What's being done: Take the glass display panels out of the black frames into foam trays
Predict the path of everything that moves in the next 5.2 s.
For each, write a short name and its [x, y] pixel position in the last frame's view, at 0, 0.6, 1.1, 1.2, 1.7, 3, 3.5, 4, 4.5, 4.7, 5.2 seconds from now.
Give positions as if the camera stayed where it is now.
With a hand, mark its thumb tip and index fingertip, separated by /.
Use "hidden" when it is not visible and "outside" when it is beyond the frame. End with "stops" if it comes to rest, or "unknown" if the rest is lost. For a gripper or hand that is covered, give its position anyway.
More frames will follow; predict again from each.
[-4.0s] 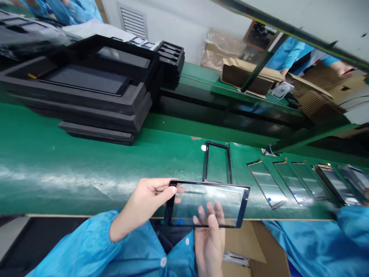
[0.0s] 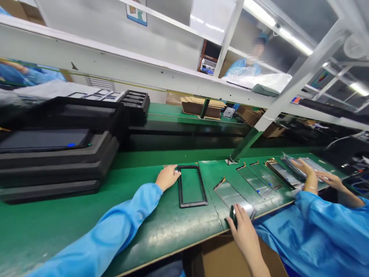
black plastic frame: [192, 186] [179, 213] [167, 227] [168, 227] [174, 236] [170, 254] [170, 254] [164, 242] [165, 243] [167, 251] [152, 256]
glass panel with yellow cable: [234, 200] [213, 222] [177, 237] [178, 238] [174, 234] [170, 249] [170, 249] [164, 238] [166, 237] [165, 245] [152, 249]
left hand: [181, 171]/[179, 168] [165, 188]/[167, 177] [154, 211]/[157, 196] [154, 210]/[156, 196] [156, 214]/[158, 198] [155, 230]/[157, 216] [160, 237]/[166, 214] [147, 222]/[144, 213] [145, 222]/[143, 212] [157, 227]/[163, 217] [165, 233]/[174, 228]
right hand: [229, 217]/[233, 206] [229, 224]/[232, 210] [191, 231]/[196, 215] [191, 231]/[196, 216] [189, 235]/[197, 216] [195, 215]/[192, 212] [182, 220]/[181, 218] [202, 217]/[195, 232] [200, 222]/[194, 219] [193, 229]/[191, 226] [182, 233]/[179, 224]

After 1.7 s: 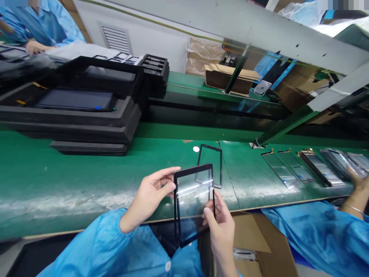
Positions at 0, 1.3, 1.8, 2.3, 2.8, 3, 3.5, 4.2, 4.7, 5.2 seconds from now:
black plastic frame: [193, 205] [192, 221] [192, 221] [185, 208] [186, 210] [187, 216] [174, 217] [187, 223] [188, 203] [184, 207]
glass panel with yellow cable: [195, 205] [194, 220] [194, 220] [186, 208] [188, 209] [188, 214] [175, 216] [188, 222] [189, 203] [184, 207]
left hand: [178, 183]/[179, 169] [176, 197]/[178, 185] [180, 203]/[187, 185] [169, 188]/[165, 180] [167, 188]/[165, 179] [178, 195]/[183, 186] [186, 201]/[194, 198] [180, 194]/[186, 188] [173, 184]/[172, 175] [177, 190]/[186, 181]
right hand: [207, 206]/[214, 190] [217, 191]/[212, 188] [204, 194]/[201, 191] [223, 194]/[213, 205] [221, 199]/[214, 194] [214, 203]/[210, 200] [203, 205]/[199, 196] [218, 191]/[207, 204] [226, 188]/[216, 181] [214, 195]/[210, 191]

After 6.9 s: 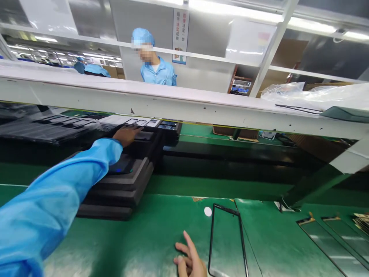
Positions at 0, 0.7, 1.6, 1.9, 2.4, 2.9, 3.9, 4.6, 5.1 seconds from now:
black plastic frame: [228, 242] [227, 242] outside outside outside outside outside outside outside
glass panel with yellow cable: [329, 248] [357, 271] outside outside outside outside outside outside outside
left hand: [142, 135]/[142, 132] [221, 207]/[218, 199] [188, 257]/[190, 230] outside/[191, 247] outside/[191, 251] outside/[193, 254] outside/[194, 273] outside outside/[179, 261]
right hand: [177, 253]/[183, 233] [306, 229]/[319, 225] outside outside outside outside outside outside outside

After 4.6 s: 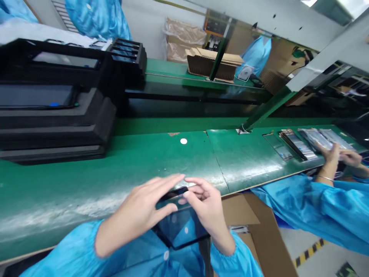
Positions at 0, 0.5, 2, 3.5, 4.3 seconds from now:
black plastic frame: [182, 219] [179, 201] [175, 218] [179, 216] [83, 139]
glass panel with yellow cable: [182, 219] [179, 201] [175, 218] [179, 216] [83, 139]
left hand: [172, 203]/[182, 180] [161, 184]/[155, 172] [170, 190]/[176, 183] [177, 196]/[183, 191] [34, 161]/[48, 151]
right hand: [186, 190]/[186, 182] [216, 181]/[207, 192] [207, 182]/[194, 188] [204, 196]/[201, 194] [178, 175]/[177, 162]

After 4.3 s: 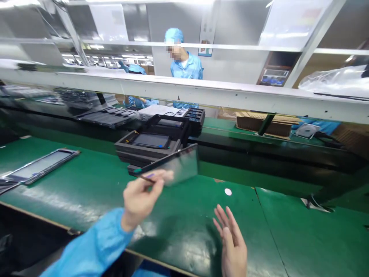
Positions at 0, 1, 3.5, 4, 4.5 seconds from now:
black plastic frame: [170, 167] hidden [151, 139] stops
glass panel with yellow cable: [170, 167] hidden [151, 139] stops
left hand: [163, 176]/[165, 172] [213, 218]/[222, 217] [222, 252]/[224, 234] [227, 259]/[231, 237] [210, 215]/[210, 195]
right hand: [226, 224]/[225, 209] outside unknown

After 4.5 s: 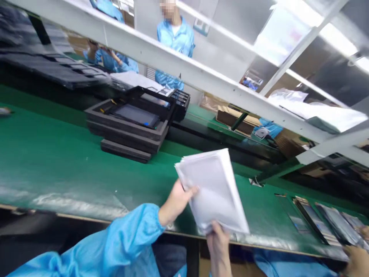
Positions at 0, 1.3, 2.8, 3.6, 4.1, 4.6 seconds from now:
stack of white foam sleeves: [212, 191] [194, 176] [195, 184] [195, 179] [198, 175] [193, 173]
left hand: [200, 190]/[197, 175] [182, 154]/[180, 155] [188, 157]/[188, 157] [189, 153]/[189, 153] [190, 149]/[189, 148] [187, 145]/[186, 143]

